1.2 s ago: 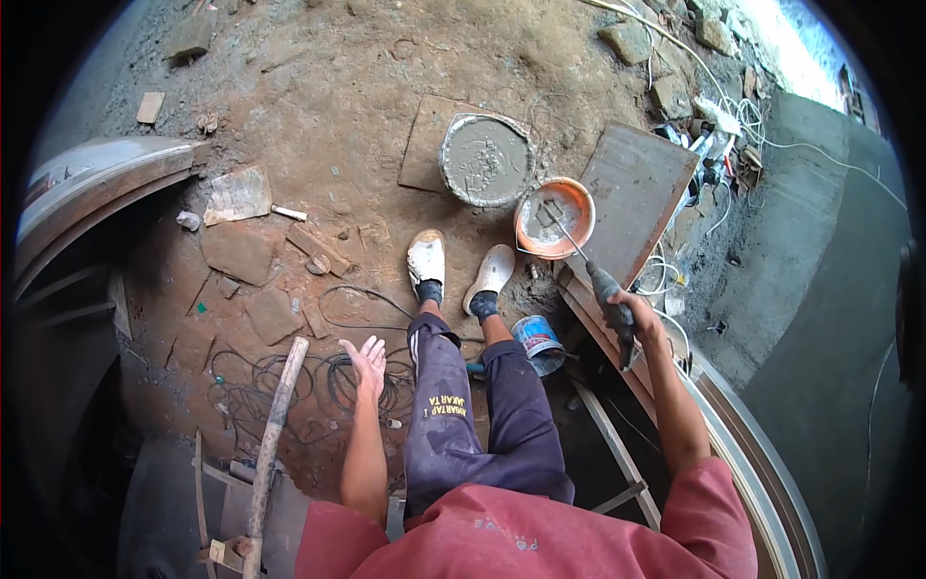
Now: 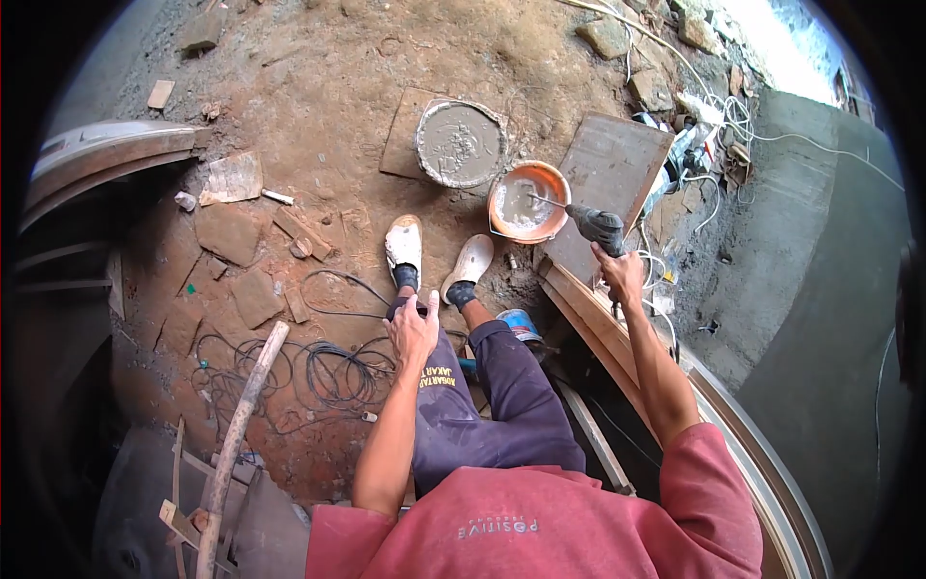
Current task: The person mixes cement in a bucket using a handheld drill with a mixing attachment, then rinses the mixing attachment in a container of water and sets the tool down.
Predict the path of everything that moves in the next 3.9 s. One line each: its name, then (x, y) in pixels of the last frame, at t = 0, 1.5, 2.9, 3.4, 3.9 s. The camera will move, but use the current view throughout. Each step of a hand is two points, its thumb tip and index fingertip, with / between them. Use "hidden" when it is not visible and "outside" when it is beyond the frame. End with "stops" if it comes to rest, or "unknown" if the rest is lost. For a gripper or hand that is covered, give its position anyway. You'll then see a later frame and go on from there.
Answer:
drill with mixing attachment: (598, 226) (587, 272) (588, 293) stops
right hand: (594, 242)/(608, 266) (617, 287)/(612, 270) (621, 306)/(604, 280) stops

